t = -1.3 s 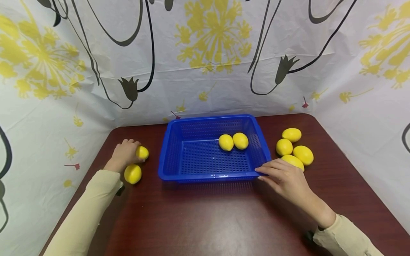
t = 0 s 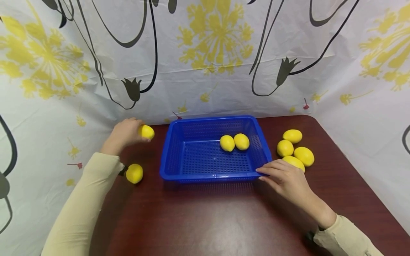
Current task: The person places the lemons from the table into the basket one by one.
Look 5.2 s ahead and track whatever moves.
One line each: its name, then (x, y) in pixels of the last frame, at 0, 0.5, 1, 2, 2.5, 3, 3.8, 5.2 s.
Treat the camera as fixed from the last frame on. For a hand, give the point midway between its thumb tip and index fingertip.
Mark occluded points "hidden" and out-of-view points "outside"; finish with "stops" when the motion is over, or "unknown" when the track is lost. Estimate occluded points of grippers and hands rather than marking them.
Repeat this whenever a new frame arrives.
yellow lemon: (146, 132) (158, 125) (173, 121) (199, 126) (206, 133) (209, 137) (214, 142) (214, 142)
left hand: (150, 134) (163, 126) (178, 123) (205, 127) (212, 134) (214, 138) (219, 143) (220, 144)

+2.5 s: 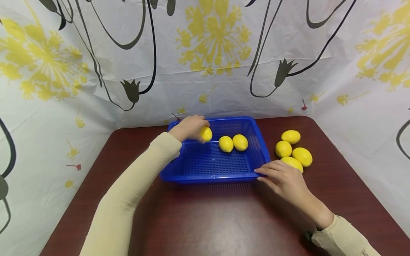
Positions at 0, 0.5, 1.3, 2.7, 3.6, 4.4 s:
yellow lemon: (205, 134) (208, 138) (213, 143) stops
left hand: (211, 135) (213, 139) (218, 144) (219, 145) (217, 139) (192, 122)

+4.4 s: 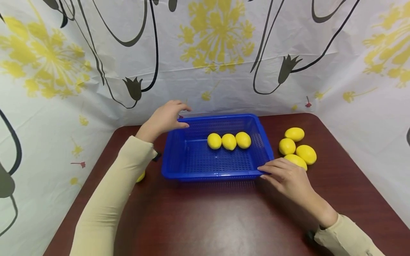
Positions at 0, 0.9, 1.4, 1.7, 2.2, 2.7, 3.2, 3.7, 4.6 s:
yellow lemon: (139, 175) (139, 175) (139, 175) (139, 175) (139, 175) (138, 172) (141, 169) (143, 167) (146, 168)
left hand: (194, 120) (166, 129) (159, 147) (155, 157) (143, 168) (142, 173) (143, 170) (143, 173) (150, 169)

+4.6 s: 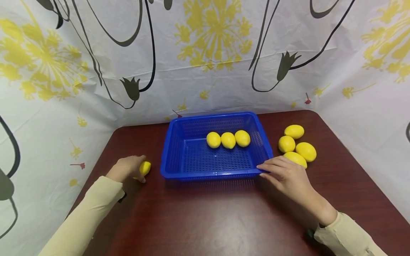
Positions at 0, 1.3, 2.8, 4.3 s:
yellow lemon: (143, 169) (141, 167) (141, 167) (144, 143)
left hand: (149, 170) (143, 170) (145, 168) (146, 148)

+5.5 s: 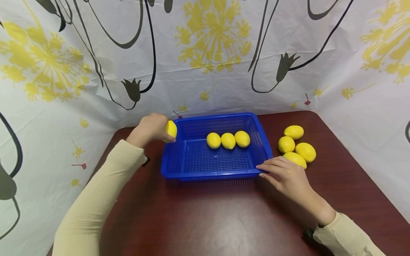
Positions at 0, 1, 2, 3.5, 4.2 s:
yellow lemon: (170, 129) (189, 130) (198, 138) stops
left hand: (173, 136) (193, 133) (204, 138) (207, 141) (205, 138)

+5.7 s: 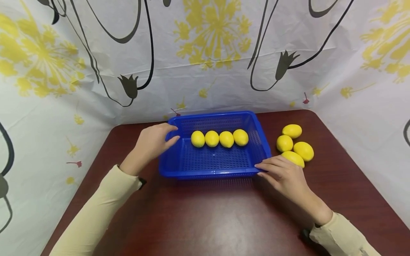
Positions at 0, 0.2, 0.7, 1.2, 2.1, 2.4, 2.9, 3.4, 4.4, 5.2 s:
left hand: (181, 134) (178, 142) (173, 158) (171, 174) stops
right hand: (261, 169) (261, 170) (261, 170) (261, 170) (261, 172) (261, 172) (278, 158) (293, 158) stops

